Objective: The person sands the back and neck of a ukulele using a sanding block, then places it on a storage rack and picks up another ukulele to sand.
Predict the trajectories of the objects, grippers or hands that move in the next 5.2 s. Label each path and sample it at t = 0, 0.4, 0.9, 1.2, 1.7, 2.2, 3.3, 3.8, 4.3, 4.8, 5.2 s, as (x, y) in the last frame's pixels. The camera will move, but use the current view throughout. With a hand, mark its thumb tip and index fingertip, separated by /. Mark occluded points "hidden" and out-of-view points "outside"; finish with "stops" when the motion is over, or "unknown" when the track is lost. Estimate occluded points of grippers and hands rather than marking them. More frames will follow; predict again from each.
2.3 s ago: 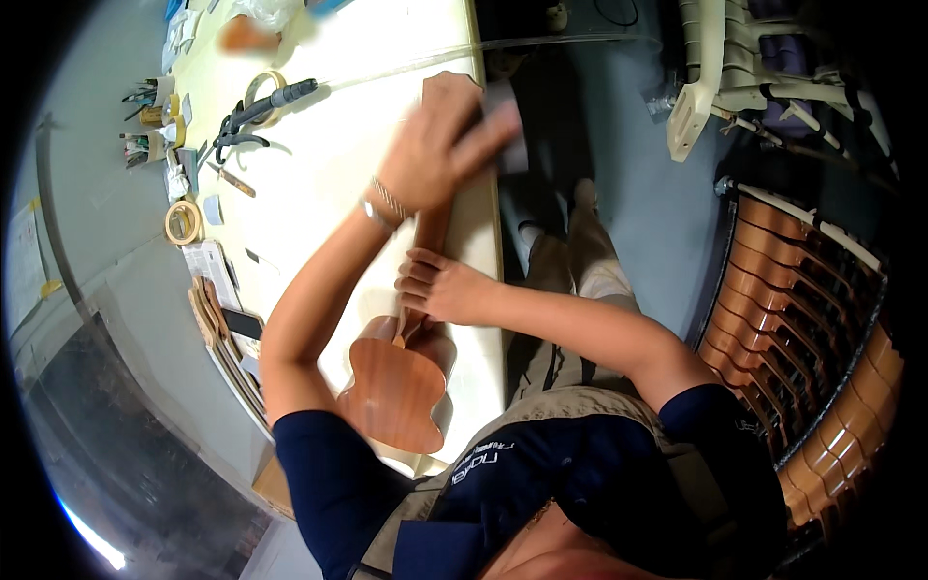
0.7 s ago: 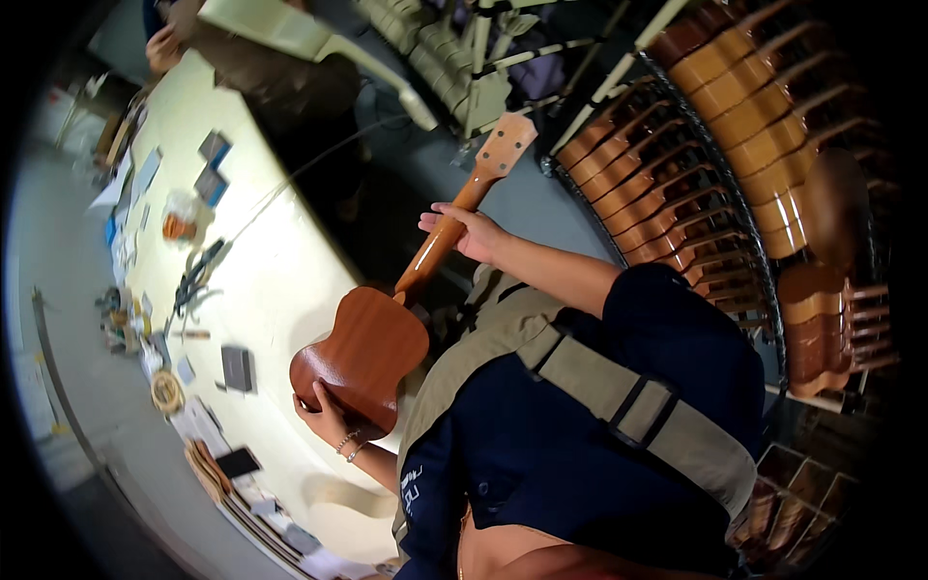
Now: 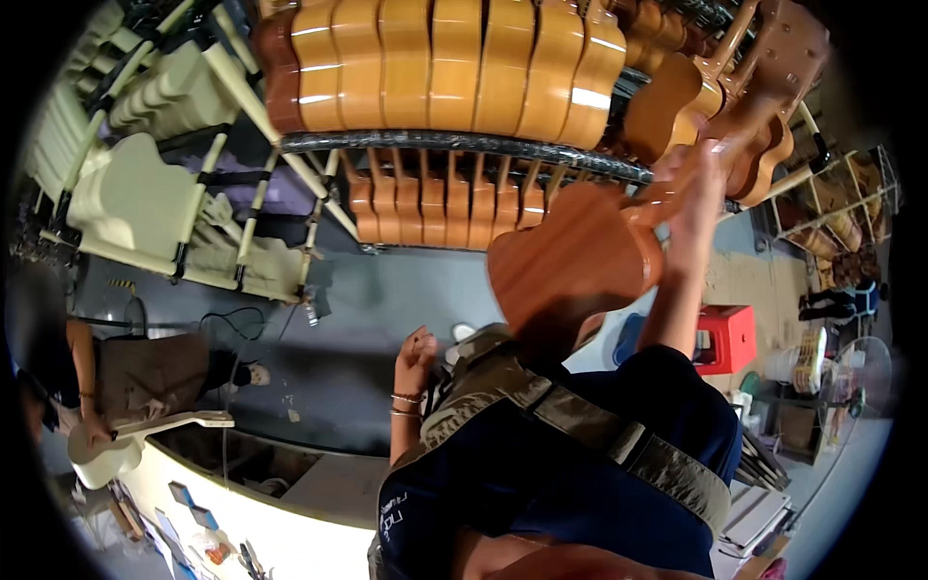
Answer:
dark reddish-brown ukulele: (594, 254) (690, 151) (660, 102) (661, 96) (664, 135) hidden hidden hidden hidden hidden hidden
honey-colored ukulele: (597, 72) (597, 72) (597, 72) (597, 72) (612, 92) (560, 199) (379, 549) (369, 567) (347, 563) stops
gray and blue sanding block: outside outside outside outside outside outside outside outside outside (219, 520) (247, 524)
left hand: (431, 341)/(424, 328) (396, 372)/(401, 376) (390, 414)/(393, 414) (399, 410)/(404, 412) (434, 390)/(429, 392) (403, 382)/(408, 384) (453, 567)/(451, 562) outside outside outside outside
right hand: (708, 141)/(687, 119) (798, 87)/(791, 74) (691, 16)/(721, 23) (689, 12)/(730, 9) outside (553, 108)/(558, 76) (284, 540)/(297, 536) (320, 545)/(319, 529) (335, 577)/outside (233, 513)/(214, 516) (261, 516)/(244, 520)

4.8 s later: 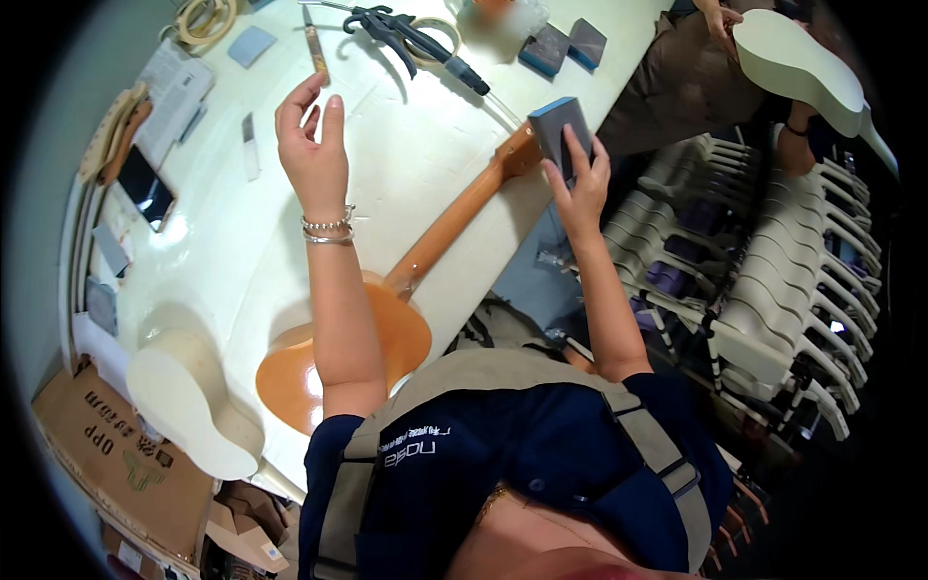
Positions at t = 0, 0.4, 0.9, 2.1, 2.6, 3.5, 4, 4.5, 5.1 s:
gray and blue sanding block: (561, 136) (506, 155) (519, 145) (547, 125) (514, 138) (523, 111) (516, 102) (558, 101) (498, 161)
left hand: (337, 97)/(323, 78) (317, 105)/(309, 93) (329, 112)/(316, 101) (343, 120)/(329, 108) (346, 125)/(332, 112) stops
right hand: (544, 163)/(568, 130) (493, 181)/(509, 147) (508, 174)/(518, 136) (526, 143)/(553, 111) (496, 169)/(513, 132) (511, 139)/(528, 104) (497, 128)/(515, 94) (536, 121)/(568, 84) (484, 190)/(493, 154)

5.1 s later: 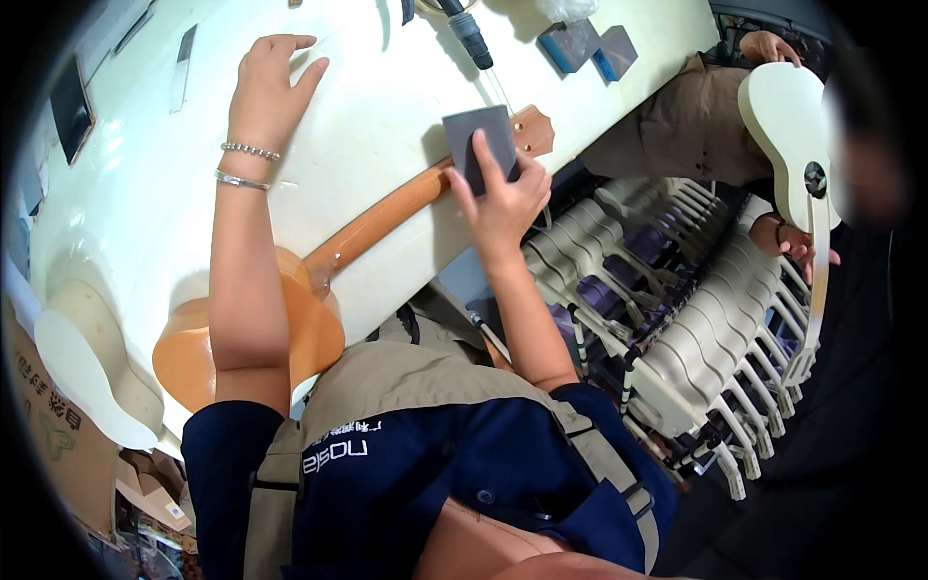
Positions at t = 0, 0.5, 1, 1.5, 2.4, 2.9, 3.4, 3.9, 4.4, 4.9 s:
honey-colored ukulele: (302, 307) (302, 307) (302, 307) (302, 307) (302, 307) (275, 318) (312, 297) (470, 391) (450, 517) (455, 558)
gray and blue sanding block: (480, 146) (525, 95) (534, 104) (496, 153) (581, 84) (316, 128) stops
left hand: (316, 57)/(305, 37) (323, 62)/(311, 40) (321, 63)/(309, 41) (323, 67)/(310, 42) (320, 70)/(312, 40) (159, 266)/(122, 250) (211, 271)/(141, 241) (413, 260)/(386, 194) (462, 419)/(457, 397) (382, 321)/(378, 302)
right hand: (450, 173)/(476, 136) (492, 112)/(523, 84) (497, 117)/(535, 93) (471, 183)/(497, 152) (533, 97)/(567, 77) (374, 176)/(449, 136) (464, 227)/(450, 216) (541, 417)/(541, 411) (478, 565)/(476, 564) outside

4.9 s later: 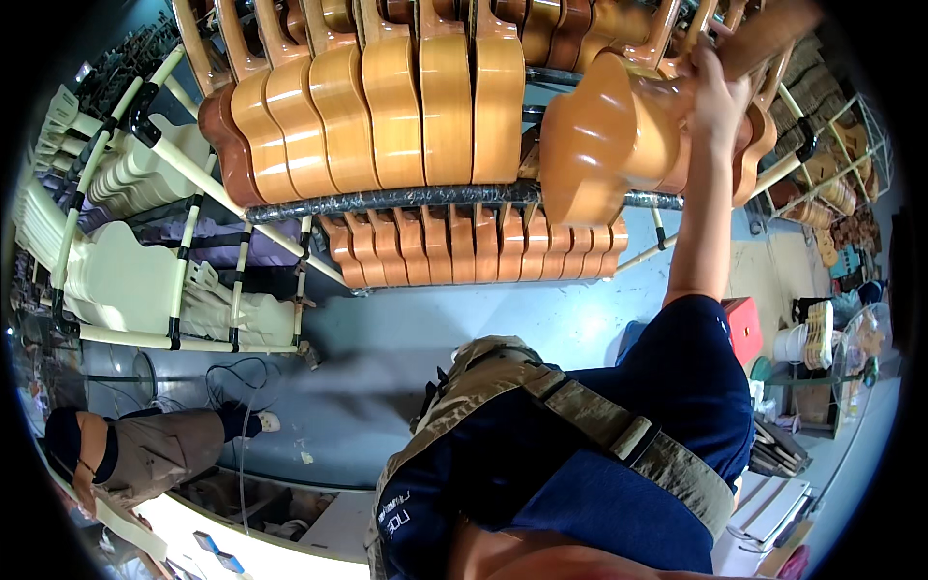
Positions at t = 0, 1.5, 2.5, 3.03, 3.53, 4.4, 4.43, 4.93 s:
honey-colored ukulele: (499, 101) (428, 255) outside outside stops
gray and blue sanding block: outside outside outside outside (297, 569) (264, 565) (263, 566) (301, 566)
left hand: (399, 442)/(394, 447) (381, 425)/(383, 425) outside outside outside outside stops
right hand: (700, 41)/(703, 24) (385, 112)/(386, 46) (361, 576)/(372, 565) outside (306, 566)/(297, 575) (274, 565)/(264, 569) (279, 566)/(268, 569) (305, 565)/(292, 567)

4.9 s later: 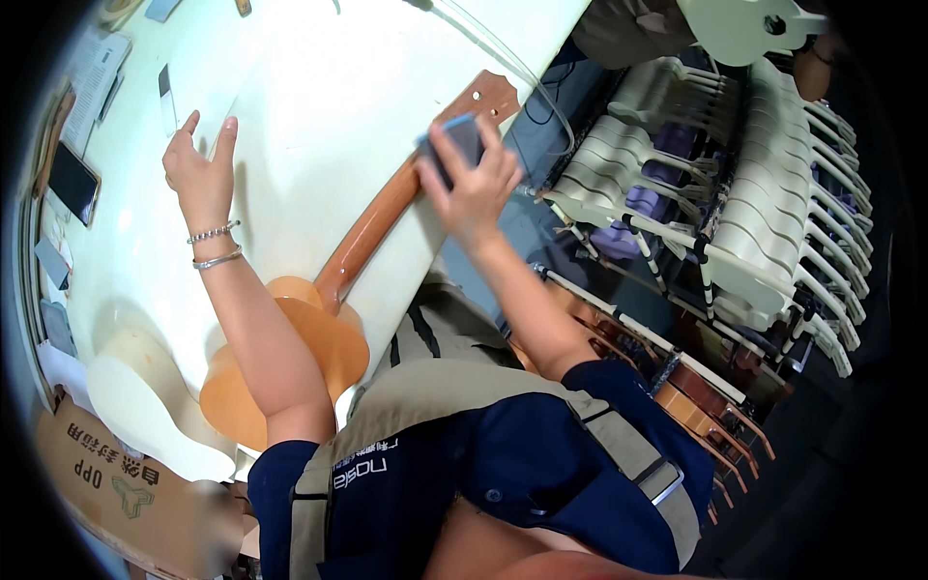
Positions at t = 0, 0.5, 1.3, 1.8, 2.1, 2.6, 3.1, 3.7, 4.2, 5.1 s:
gray and blue sanding block: (455, 148) (494, 116) (512, 82) (450, 142) (502, 52) (438, 74) (505, 29) (466, 46) (510, 70) (352, 67)
left hand: (232, 116)/(195, 111) (233, 116)/(195, 112) (238, 115)/(200, 108) (242, 120)/(204, 112) (242, 116)/(203, 108) (240, 117)/(200, 109) (234, 116)/(195, 110) (238, 119)/(197, 112) (236, 121)/(196, 115) (211, 185)/(164, 176)
right hand: (443, 142)/(455, 113) (458, 127)/(478, 96) (470, 97)/(493, 70) (426, 144)/(439, 111) (468, 58)/(488, 37) (411, 86)/(422, 58) (457, 40)/(477, 17) (436, 65)/(449, 33) (467, 86)/(484, 58) (331, 107)/(352, 44)

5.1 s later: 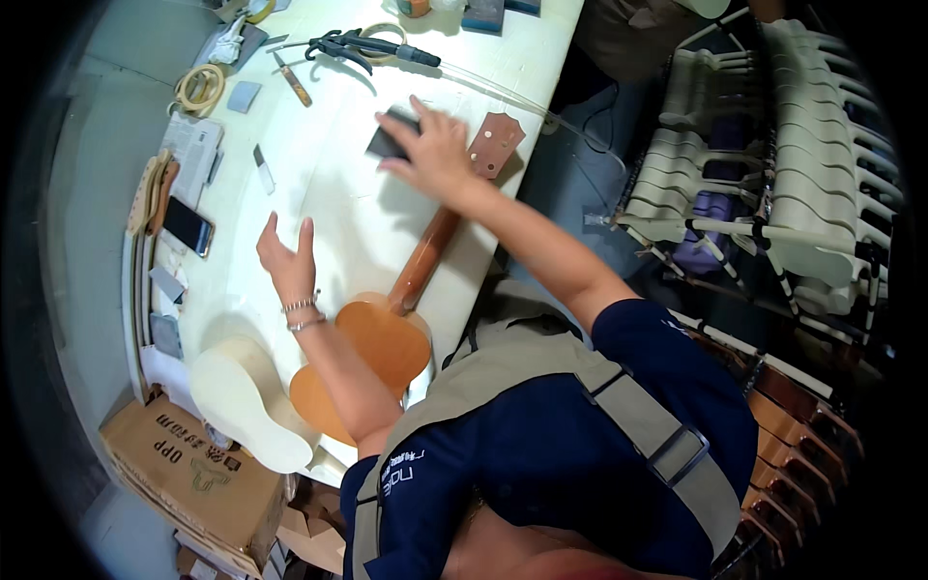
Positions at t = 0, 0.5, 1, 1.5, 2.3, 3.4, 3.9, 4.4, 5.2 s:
honey-colored ukulele: (384, 341) (397, 333) (393, 310) (504, 311) (633, 539) (676, 526) (676, 526) hidden hidden
honey-colored ukulele: hidden hidden hidden hidden (722, 511) (722, 511) (710, 507) (706, 515) (387, 319)
gray and blue sanding block: (393, 135) (363, 162) stops
left hand: (306, 228)/(269, 223) (324, 345)/(308, 353) (303, 347)/(298, 351) (420, 265)/(405, 261) (570, 356)/(562, 355) (481, 335)/(474, 332) (493, 358)/(486, 352) (518, 306)/(512, 303) (330, 409)/(331, 382)
right hand: (384, 166)/(386, 119) (461, 217)/(476, 176) (466, 209)/(472, 217) (626, 308)/(625, 300) outside (728, 531)/(732, 547) (749, 508)/(748, 514) (743, 516)/(756, 505) (497, 232)/(484, 220)

